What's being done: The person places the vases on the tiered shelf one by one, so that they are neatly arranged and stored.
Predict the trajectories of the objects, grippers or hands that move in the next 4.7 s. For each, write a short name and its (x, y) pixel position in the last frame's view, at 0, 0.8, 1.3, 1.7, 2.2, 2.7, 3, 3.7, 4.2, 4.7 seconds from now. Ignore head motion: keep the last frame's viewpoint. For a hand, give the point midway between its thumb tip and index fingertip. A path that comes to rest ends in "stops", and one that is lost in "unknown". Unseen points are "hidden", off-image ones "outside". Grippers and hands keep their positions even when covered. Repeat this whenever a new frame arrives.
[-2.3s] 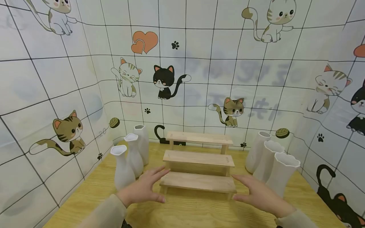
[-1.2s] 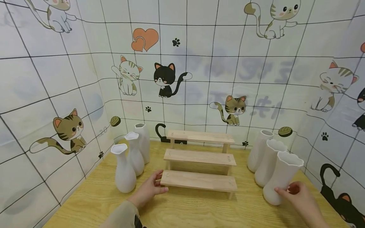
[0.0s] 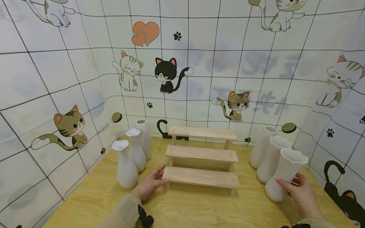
white wide-mouth scalloped vase: (285, 175) (278, 169) (265, 163) (254, 161) (242, 159) (233, 158) (229, 157) (221, 157) (218, 156) (216, 156)
right hand: (287, 174) (278, 169) (265, 163) (254, 160) (243, 159) (233, 158) (229, 157) (222, 157) (218, 155) (217, 157)

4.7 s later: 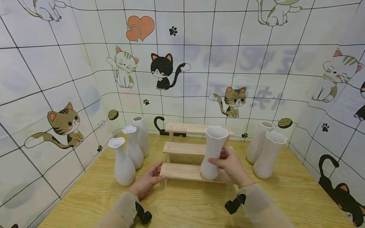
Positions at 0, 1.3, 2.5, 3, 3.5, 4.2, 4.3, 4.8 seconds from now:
right hand: (214, 153) (213, 153) (236, 168) (235, 174) stops

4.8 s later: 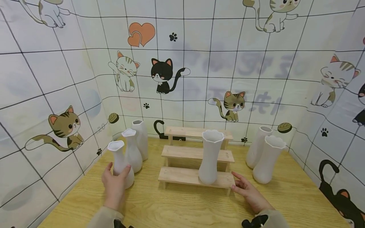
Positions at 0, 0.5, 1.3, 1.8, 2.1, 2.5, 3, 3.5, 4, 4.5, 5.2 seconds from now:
white narrow-neck bulb vase: (122, 164) (122, 164) (125, 166) (133, 161) (140, 157) (152, 154) (166, 153) (174, 153) (180, 154) (185, 155) (187, 156)
left hand: (122, 164) (125, 167) (129, 168) (138, 164) (145, 160) (157, 157) (170, 157) (178, 156) (184, 156) (188, 157) (191, 158)

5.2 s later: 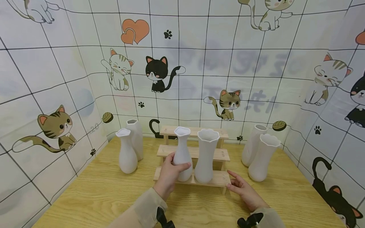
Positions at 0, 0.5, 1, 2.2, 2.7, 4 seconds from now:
left hand: (187, 157) (188, 158) (188, 158) (136, 159) (128, 157) (130, 156)

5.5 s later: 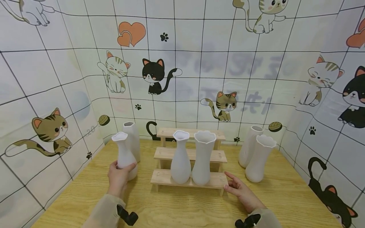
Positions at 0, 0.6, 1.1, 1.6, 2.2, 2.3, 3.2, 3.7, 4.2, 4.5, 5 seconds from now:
white narrow-neck bulb vase: (125, 156) (130, 155) (135, 151) (138, 148) (145, 142) (146, 141) (155, 134) (162, 131) (167, 130) (169, 130) (171, 131)
left hand: (129, 161) (134, 161) (139, 157) (143, 154) (149, 148) (150, 147) (160, 141) (165, 137) (172, 137) (173, 137) (175, 138)

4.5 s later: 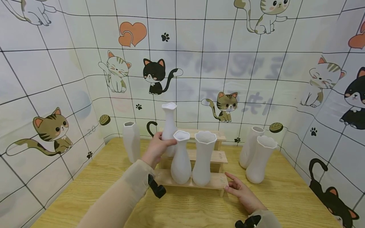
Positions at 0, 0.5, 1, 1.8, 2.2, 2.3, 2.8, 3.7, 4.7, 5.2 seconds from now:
left hand: (174, 137) (176, 138) (178, 138) (178, 139) (180, 139) (180, 138) (179, 139) (163, 145) (157, 173) (158, 175)

